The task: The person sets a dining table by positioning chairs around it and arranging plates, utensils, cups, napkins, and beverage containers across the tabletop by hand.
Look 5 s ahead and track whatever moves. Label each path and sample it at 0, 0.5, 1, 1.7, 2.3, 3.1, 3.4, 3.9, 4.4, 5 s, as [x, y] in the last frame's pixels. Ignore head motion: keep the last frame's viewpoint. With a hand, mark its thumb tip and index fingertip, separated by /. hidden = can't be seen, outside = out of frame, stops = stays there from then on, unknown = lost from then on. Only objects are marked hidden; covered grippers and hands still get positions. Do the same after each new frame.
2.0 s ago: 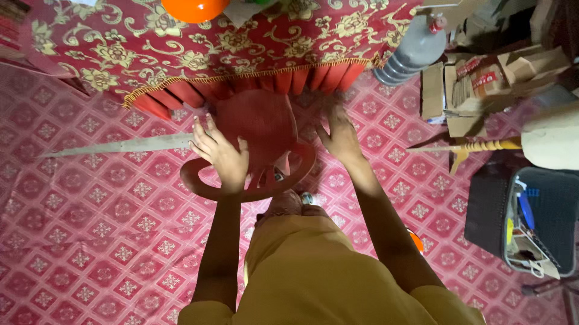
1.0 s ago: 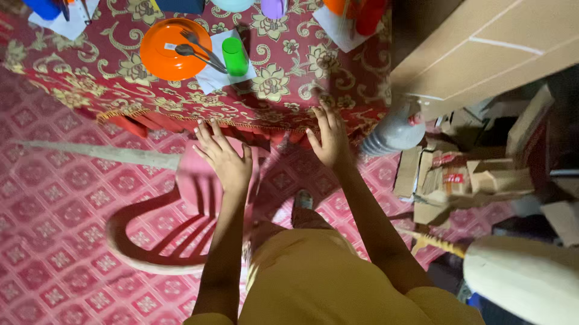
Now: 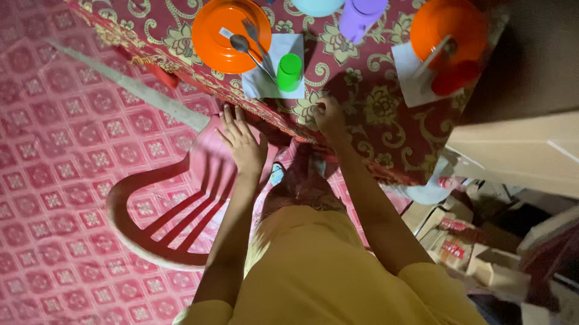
orange plastic plate: [232, 34] [232, 34] [235, 35] [239, 32] [231, 30] [233, 28] [233, 28] [240, 36] [242, 39] [251, 33]
metal spoon: [250, 54] [250, 54] [250, 54] [250, 54] [248, 53] [249, 54] [251, 55] [258, 63] [262, 65] [266, 59]
metal fork: [259, 45] [259, 45] [259, 45] [259, 45] [257, 43] [257, 44] [258, 44] [265, 50] [268, 51] [274, 44]
white paper napkin: [273, 69] [279, 77] [281, 71] [281, 69] [271, 58] [268, 44] [270, 42] [272, 37] [271, 23] outside
green plastic cup: [289, 72] [289, 72] [289, 72] [289, 72] [289, 76] [288, 72] [293, 74] [298, 75] [300, 71] [307, 38]
left hand: [266, 135]/[235, 108] [247, 87]/[253, 85] [237, 74]/[242, 75] [215, 51]/[198, 54] [230, 36]/[197, 10] [231, 37]/[198, 7] [231, 38]/[199, 7] [239, 47]/[205, 17] [243, 51]/[209, 20] [239, 64]/[225, 58]
right hand: [314, 107]/[318, 101] [304, 96]/[312, 90] [304, 93]/[309, 94] [316, 41]/[321, 41] [298, 85]/[302, 86] [298, 85]/[300, 84] [303, 89]/[306, 89] [309, 91]/[313, 93] [312, 91]/[317, 91] [303, 24]/[304, 21]

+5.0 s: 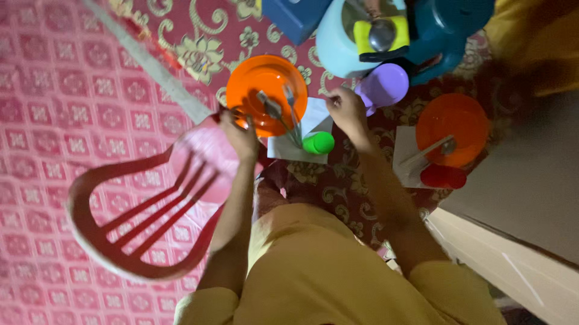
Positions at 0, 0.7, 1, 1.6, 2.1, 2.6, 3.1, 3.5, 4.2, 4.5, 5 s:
orange plastic plate: [267, 95] [267, 95] [267, 95] [267, 95] [267, 95] [271, 98] [273, 97] [274, 97] [276, 109] stops
metal spoon: [280, 120] [290, 126] [291, 127] [291, 127] [290, 126] [288, 124] [290, 122] [290, 123] [289, 132] stops
metal fork: [293, 110] [301, 108] [298, 111] [301, 114] [301, 114] [298, 112] [300, 111] [301, 111] [301, 120] stops
left hand: [250, 117]/[238, 108] [293, 135]/[287, 138] [294, 136]/[291, 136] [296, 136]/[291, 135] [261, 135]/[244, 129] [254, 134]/[240, 124] [255, 135]/[243, 122] [257, 135]/[243, 122] [258, 138]/[244, 123] [254, 152]/[256, 151] [396, 248]/[402, 236]
right hand: [329, 102]/[331, 98] [302, 127]/[307, 126] [303, 123]/[305, 120] [308, 117]/[308, 120] [308, 105]/[309, 106] [302, 91]/[307, 80] [305, 92]/[310, 81] [307, 95]/[311, 83] [364, 129]/[362, 116] [409, 154]/[402, 153] [380, 210]/[348, 199]

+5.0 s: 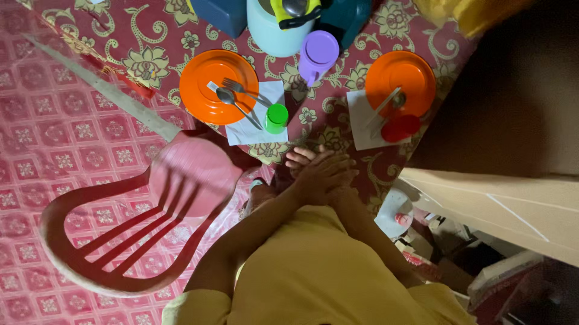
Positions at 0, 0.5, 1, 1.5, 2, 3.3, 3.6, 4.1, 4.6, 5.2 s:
green plastic cup: [276, 118] [276, 118] [280, 106] [288, 134] [288, 134] [275, 130] [270, 130] stops
left hand: [349, 181]/[351, 167] [294, 124]/[284, 88] [281, 119]/[286, 92] [290, 140]/[281, 105] [312, 202]/[305, 191] [282, 147]/[262, 122] [274, 148]/[260, 126] [276, 144]/[260, 123] [250, 157]/[226, 136] [363, 160]/[372, 147]
right hand: [329, 151]/[297, 148] [365, 168]/[342, 159] [366, 173]/[344, 166] [399, 178]/[376, 174] [332, 168]/[326, 160] [273, 150]/[282, 125] [276, 144]/[276, 123] [275, 140]/[275, 118] [313, 152]/[318, 133] [418, 157]/[438, 146]

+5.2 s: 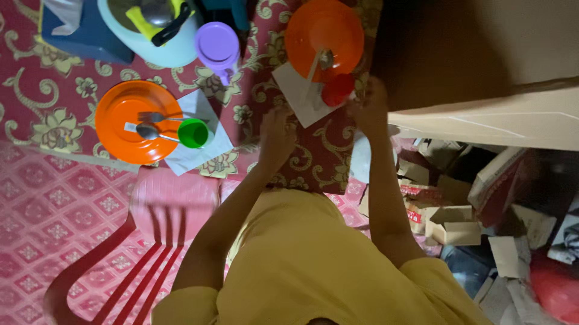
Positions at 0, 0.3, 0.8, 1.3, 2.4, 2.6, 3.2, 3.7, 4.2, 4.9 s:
red plastic cup: [337, 89] [335, 95] [354, 86] [338, 95] [314, 86] [314, 86] [314, 86] [314, 86] [314, 86] hidden
left hand: [287, 130]/[288, 113] [314, 134]/[313, 122] [348, 118]/[340, 107] [334, 112]/[327, 83] [283, 151]/[267, 132] [240, 194]/[222, 183] [146, 323]/outside outside outside outside
right hand: [346, 101]/[363, 79] [329, 103]/[340, 77] [363, 99]/[381, 79] [329, 112]/[352, 85] [366, 116]/[377, 99] [336, 125]/[338, 107] [159, 277]/[138, 258] outside/[63, 308] outside outside

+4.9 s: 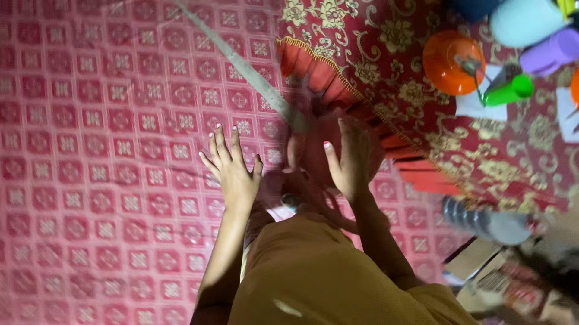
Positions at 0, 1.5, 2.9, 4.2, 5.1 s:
left hand: [260, 158]/[233, 130] outside outside outside outside
right hand: [326, 143]/[340, 118] outside outside outside outside

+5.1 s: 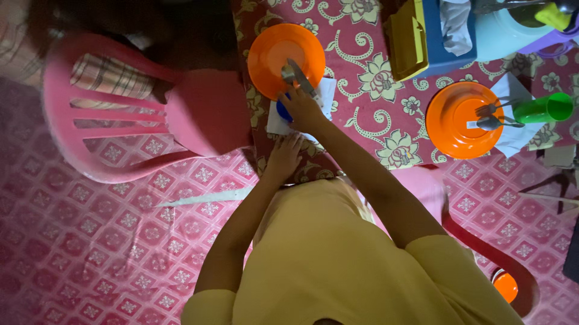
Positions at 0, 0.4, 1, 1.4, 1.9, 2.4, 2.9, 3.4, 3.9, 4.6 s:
blue plastic cup: [286, 108] [300, 112] [365, 106] stops
left hand: [301, 157]/[301, 135] [301, 158]/[298, 138] [300, 158]/[299, 138] [300, 152]/[298, 148] [326, 151]/[324, 131] [400, 50]/[407, 5] outside outside outside outside
right hand: [291, 125]/[280, 96] [290, 132]/[284, 98] [340, 148]/[361, 125] [362, 169]/[383, 154] [375, 168]/[394, 155] [377, 161]/[394, 148] [379, 158]/[393, 140] [379, 152]/[389, 136] [376, 154]/[384, 138] [377, 153]/[379, 140]

